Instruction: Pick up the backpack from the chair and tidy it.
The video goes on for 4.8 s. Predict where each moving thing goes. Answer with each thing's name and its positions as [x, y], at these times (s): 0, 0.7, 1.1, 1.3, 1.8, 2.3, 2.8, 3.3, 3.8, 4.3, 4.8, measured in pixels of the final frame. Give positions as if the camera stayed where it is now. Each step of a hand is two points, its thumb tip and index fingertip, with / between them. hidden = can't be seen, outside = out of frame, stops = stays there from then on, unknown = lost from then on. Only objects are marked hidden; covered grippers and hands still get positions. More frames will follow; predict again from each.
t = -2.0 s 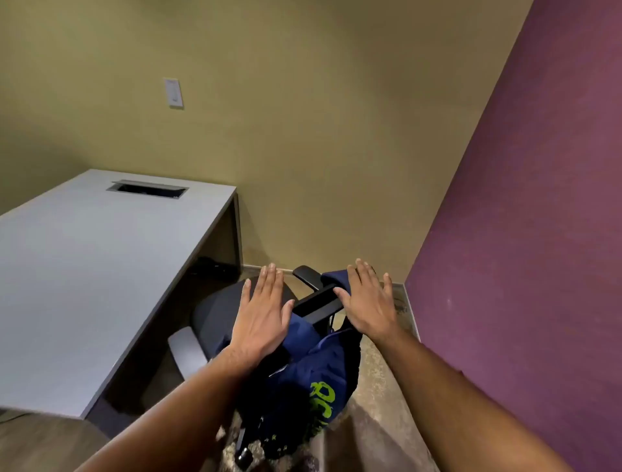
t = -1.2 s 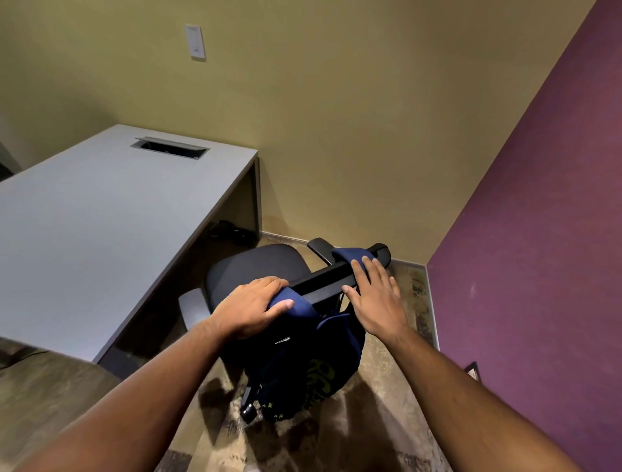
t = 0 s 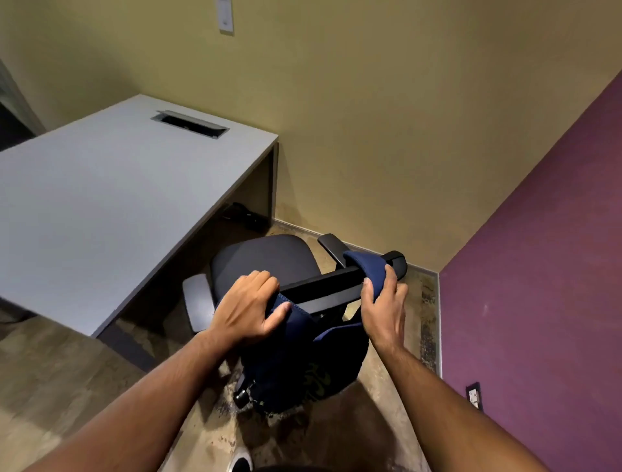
navy backpack with green lettering: [305, 358] [352, 368] [393, 386] [404, 405] [390, 446] [388, 434] [435, 418] [443, 415] [449, 348] [471, 289] [450, 241]
left hand: [287, 301]/[269, 299] [305, 306]/[284, 327] [391, 354]/[342, 360] [422, 359]/[379, 363] [460, 359]/[427, 367] [429, 368]/[391, 365] [436, 376]/[432, 349] [463, 348]/[454, 345] [491, 293]/[479, 290] [474, 240]/[474, 237] [448, 194]/[446, 191]
right hand: [369, 280]/[390, 265] [401, 260]/[420, 247] [427, 275]/[447, 262] [433, 290]/[445, 272] [449, 374]/[428, 370] [443, 385]/[433, 386] [470, 372]/[466, 377] [510, 338]/[500, 339] [510, 315]/[512, 307] [509, 251]/[513, 247] [475, 200]/[477, 199]

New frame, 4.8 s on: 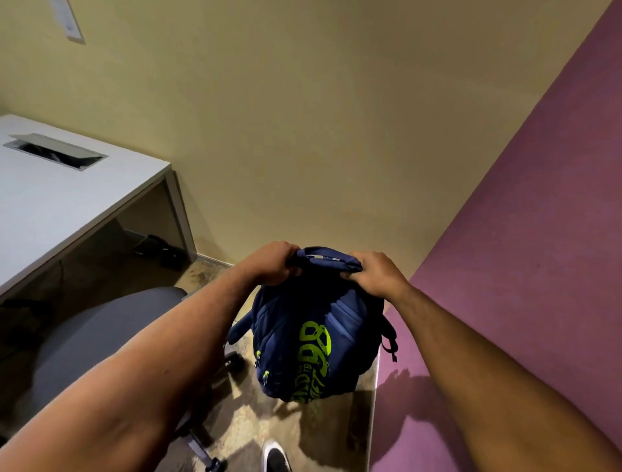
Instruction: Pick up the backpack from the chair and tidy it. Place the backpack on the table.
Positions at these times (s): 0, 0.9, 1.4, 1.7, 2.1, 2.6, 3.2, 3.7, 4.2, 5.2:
navy backpack with green lettering: [317, 329] [261, 202] [230, 167] [200, 130] [132, 69] [83, 40] [80, 60] [88, 76] [93, 84] [86, 133]
left hand: [296, 270]/[297, 265] [230, 177]/[228, 170] [186, 147]/[184, 143] [143, 100]/[134, 97] [64, 27]/[56, 22] outside [32, 9]/[35, 14] [56, 39]/[44, 30] [66, 54]/[48, 44] [56, 84]/[49, 82]
right hand: [342, 276]/[346, 273] [263, 173]/[266, 171] [217, 141]/[215, 139] [178, 92]/[177, 94] [105, 26]/[109, 32] [63, 2]/[67, 11] [74, 25]/[75, 31] [84, 43]/[87, 33] [84, 56]/[84, 40] [95, 91]/[92, 80]

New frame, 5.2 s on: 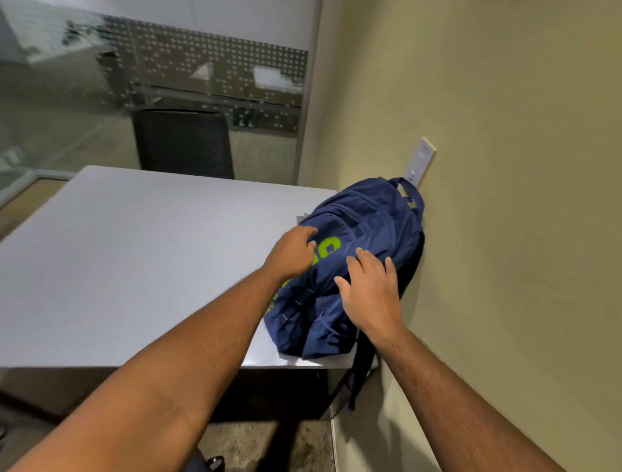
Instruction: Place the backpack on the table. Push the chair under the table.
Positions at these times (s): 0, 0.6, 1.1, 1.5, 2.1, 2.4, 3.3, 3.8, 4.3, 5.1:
black office chair with armrests: [167, 452] [167, 452] [167, 452] [167, 452] outside hidden hidden hidden outside outside
left hand: [310, 245]/[313, 235] [154, 415]/[141, 366] outside outside outside outside unknown
right hand: [339, 280]/[353, 262] [221, 404]/[238, 356] outside outside unknown

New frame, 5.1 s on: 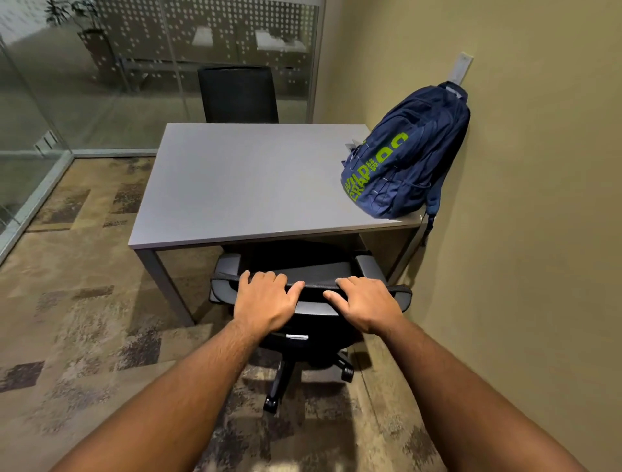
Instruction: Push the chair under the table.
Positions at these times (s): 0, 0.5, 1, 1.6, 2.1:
black office chair with armrests: [306, 307] [322, 275] [325, 247] [336, 239] [340, 236]
left hand: [299, 282]/[282, 283] [316, 248]/[304, 251] [316, 218]/[306, 226] [323, 210]/[314, 211] [324, 207]/[315, 209]
right hand: [327, 289]/[338, 284] [341, 250]/[346, 246] [343, 215]/[345, 213] [349, 205]/[351, 208] [352, 203]/[355, 208]

